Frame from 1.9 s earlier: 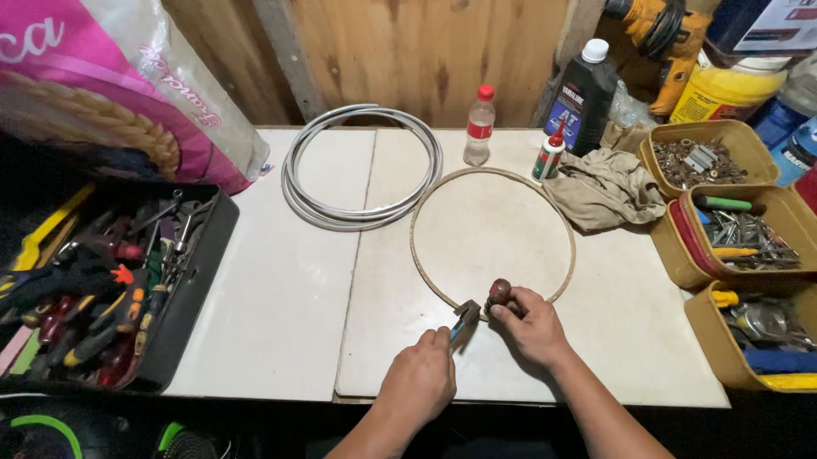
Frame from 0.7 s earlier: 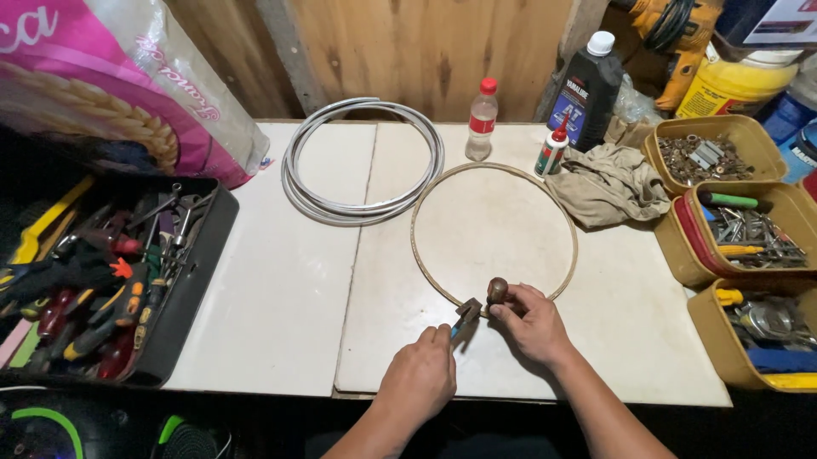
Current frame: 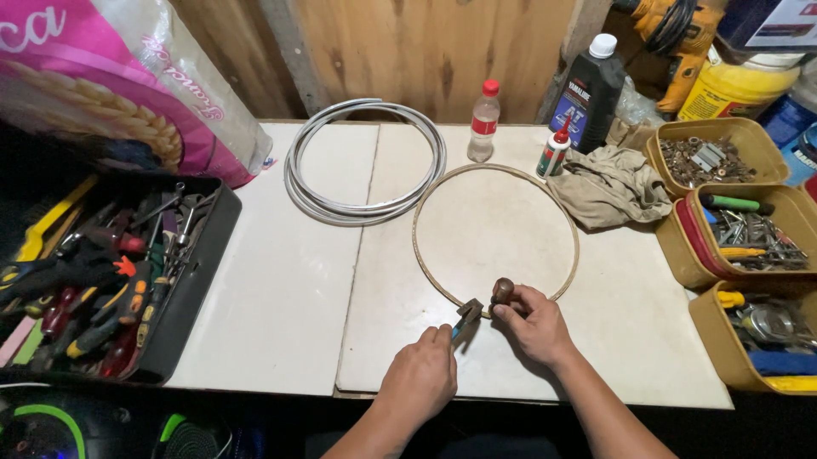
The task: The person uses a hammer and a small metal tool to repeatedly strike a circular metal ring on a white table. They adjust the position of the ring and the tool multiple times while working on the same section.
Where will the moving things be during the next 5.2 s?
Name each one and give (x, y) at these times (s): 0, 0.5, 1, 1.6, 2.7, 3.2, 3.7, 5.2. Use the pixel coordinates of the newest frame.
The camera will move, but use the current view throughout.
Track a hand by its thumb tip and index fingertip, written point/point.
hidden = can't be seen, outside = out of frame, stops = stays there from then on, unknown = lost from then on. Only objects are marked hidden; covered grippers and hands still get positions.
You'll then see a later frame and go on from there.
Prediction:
claw hammer with blue and black handle: (457, 329) (457, 329) (458, 329) (457, 331) (470, 294) (456, 330) (460, 333) (459, 336)
left hand: (447, 352)/(447, 341) (448, 352)/(447, 341) (446, 353)/(448, 334) (445, 355)/(447, 341) (455, 323)/(458, 290) (445, 353)/(446, 328) (443, 362)/(448, 334) (442, 361)/(448, 342)

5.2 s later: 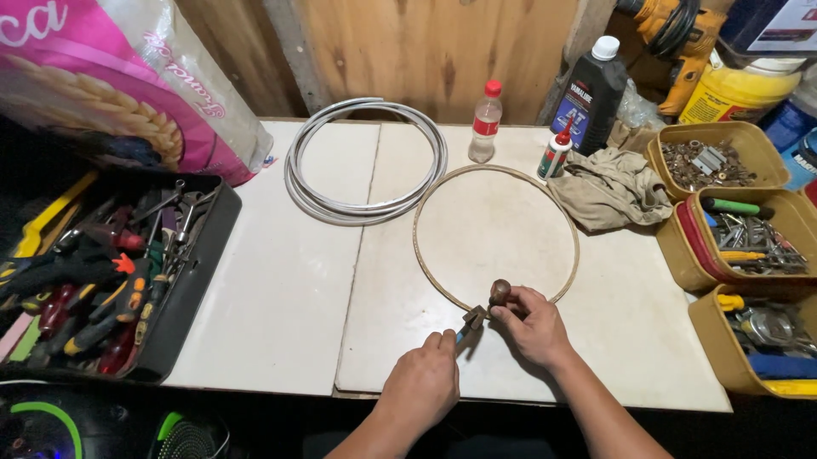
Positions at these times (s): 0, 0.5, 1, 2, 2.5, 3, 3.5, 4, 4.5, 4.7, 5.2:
claw hammer with blue and black handle: (460, 337) (460, 336) (460, 337) (452, 341) (370, 327) (363, 332) stops
stubby red-handled screwdriver: (499, 295) (501, 294) (498, 295) (508, 290) (520, 303) (572, 321) (562, 324) (558, 318) (562, 319) (525, 332) (528, 350)
brass-colored metal ring: (495, 241) (495, 241) (495, 241) (495, 241) (495, 241) (499, 261) (505, 254) (509, 239) (506, 253) stops
coil of silver tubing: (365, 162) (365, 162) (365, 162) (365, 162) (365, 162) (365, 162) (365, 162) (365, 162) (365, 162) (366, 158) (342, 173)
left hand: (443, 361)/(449, 342) (443, 363)/(449, 339) (444, 362)/(449, 343) (439, 361)/(441, 333) (397, 337)/(397, 311) (476, 345)/(478, 342) (503, 351)/(505, 350) (489, 341)/(501, 334) (470, 279)/(475, 263) (368, 236)/(380, 192) (347, 238)/(328, 232)
right hand: (496, 309)/(498, 297) (498, 309)/(499, 302) (497, 310)/(498, 307) (502, 306)/(502, 298) (517, 323)/(517, 315) (561, 339)/(570, 312) (553, 338)/(565, 314) (546, 330)/(561, 305) (550, 334)/(564, 307) (535, 350)/(522, 322) (550, 361)/(546, 346)

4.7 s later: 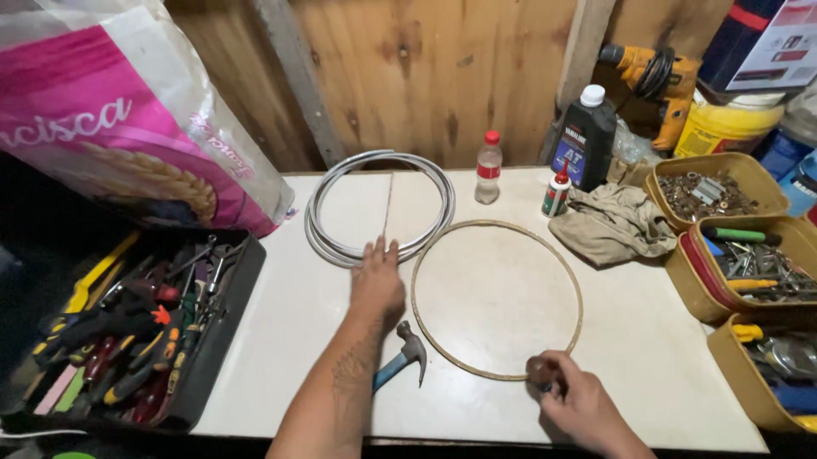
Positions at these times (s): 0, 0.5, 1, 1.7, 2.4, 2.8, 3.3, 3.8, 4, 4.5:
claw hammer with blue and black handle: (386, 372) (386, 372) (386, 372) (366, 380) (308, 364) stops
stubby red-handled screwdriver: (541, 374) (546, 393) (599, 357) (587, 352) (540, 345) (537, 351) (528, 357) (524, 352) (521, 350) (518, 345)
brass-colored metal ring: (497, 298) (497, 298) (508, 326) (490, 300) stops
coil of silver tubing: (379, 209) (357, 224) stops
left hand: (382, 283)/(393, 240) (363, 285)/(345, 280) (513, 413)/(508, 393) (392, 392)/(374, 362) (484, 385)/(487, 365) (497, 383)/(497, 383) (497, 405)/(503, 374) stops
right hand: (552, 392)/(537, 363) (570, 404)/(564, 388) (595, 378)/(597, 347) (589, 357)/(580, 349) (533, 360)/(541, 336) (530, 363)/(541, 339) (524, 369)/(531, 343) (521, 367)/(525, 334) stops

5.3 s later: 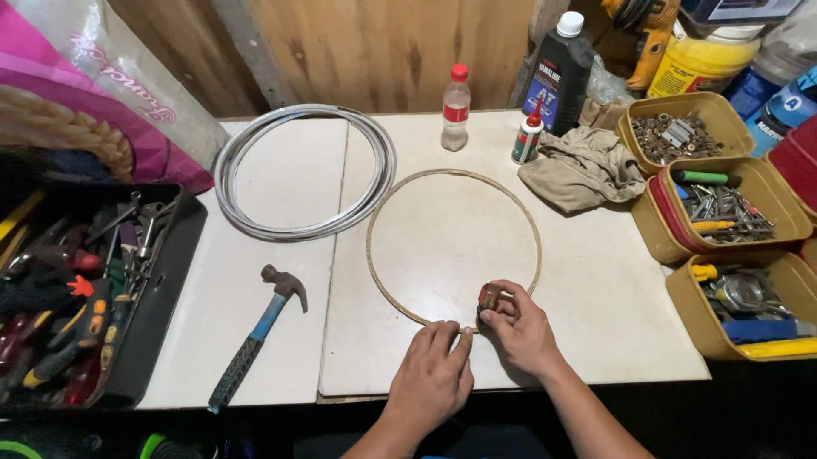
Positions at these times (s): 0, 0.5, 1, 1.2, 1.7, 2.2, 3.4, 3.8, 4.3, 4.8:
claw hammer with blue and black handle: (260, 330) (260, 330) (260, 330) (260, 330) (260, 330) (280, 325) (474, 317) (478, 313) (473, 318) (370, 335)
stubby red-handled screwdriver: (489, 298) (489, 306) (487, 311) stops
left hand: (464, 362)/(469, 328) (464, 363)/(469, 329) (466, 363)/(469, 330) (466, 363)/(469, 330) (364, 323)/(329, 289) (274, 348)/(268, 336) (469, 334)/(459, 331) (478, 331)/(469, 298) (469, 339)/(462, 314) (362, 353)/(358, 321)
right hand: (484, 314)/(487, 289) (483, 320)/(490, 298) (482, 326)/(487, 305) (483, 324)/(488, 304) (480, 327)/(486, 309) (482, 326)/(486, 308) (484, 328)/(485, 306) (489, 331)/(489, 304) (490, 336)/(485, 309) (479, 331)/(484, 309)

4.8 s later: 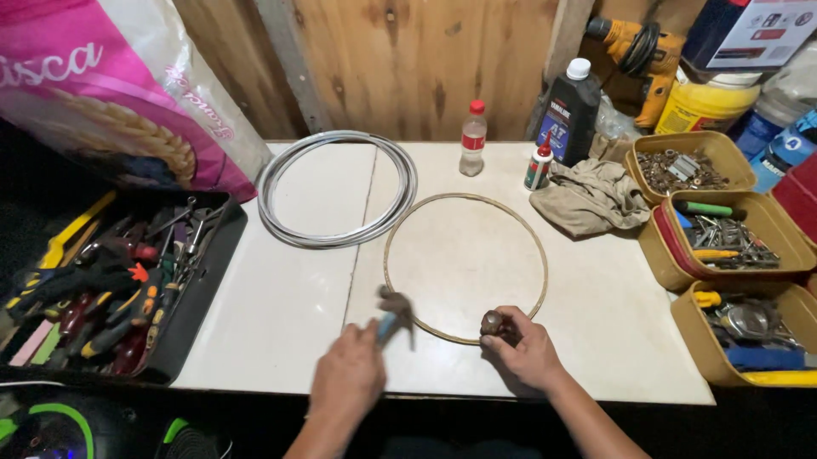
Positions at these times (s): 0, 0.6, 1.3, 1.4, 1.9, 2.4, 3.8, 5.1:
claw hammer with blue and black handle: (383, 331) (335, 340) (335, 340) (335, 340) (335, 340) (328, 339) (440, 351) (440, 356)
left hand: (374, 349)/(373, 321) (478, 364)/(476, 335) (475, 366)/(473, 336) (474, 367)/(472, 337) (473, 369)/(471, 337) (327, 360)/(311, 358) (433, 386)/(433, 352) (428, 392)/(433, 358)

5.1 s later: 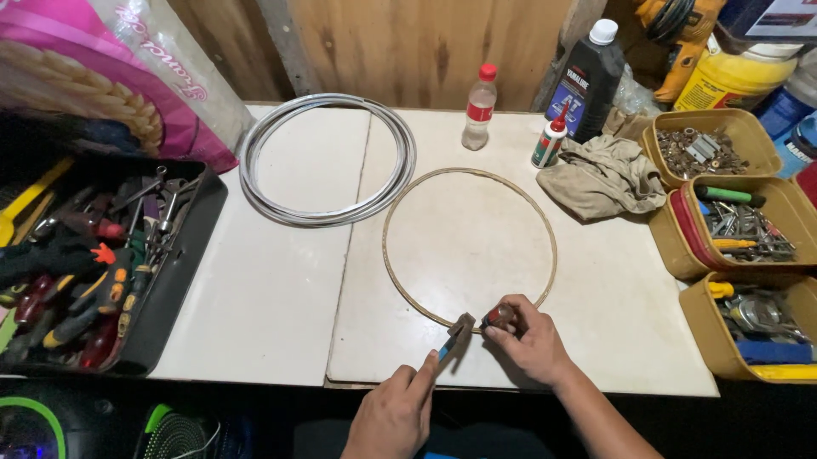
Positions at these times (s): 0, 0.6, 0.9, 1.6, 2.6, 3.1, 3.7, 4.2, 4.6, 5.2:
claw hammer with blue and black handle: (444, 352) (496, 318) (496, 326) (486, 338) (441, 348) (440, 351) (439, 353) (439, 355) (439, 352) (436, 349)
left hand: (430, 387)/(436, 352) (458, 362)/(481, 313) (457, 369)/(480, 323) (457, 378)/(472, 334) (422, 389)/(431, 347) (422, 397)/(432, 354) (421, 396)/(430, 356) (419, 398)/(430, 358) (417, 391)/(429, 357) (419, 385)/(427, 349)
right hand: (489, 331)/(498, 315) (491, 335)/(493, 318) (491, 334)/(495, 312) (487, 336)/(489, 321) (489, 337)/(482, 306) (485, 336)/(485, 317) (502, 339)/(504, 319) (488, 323)/(489, 303) (488, 323)/(488, 301) (487, 328)/(483, 305)

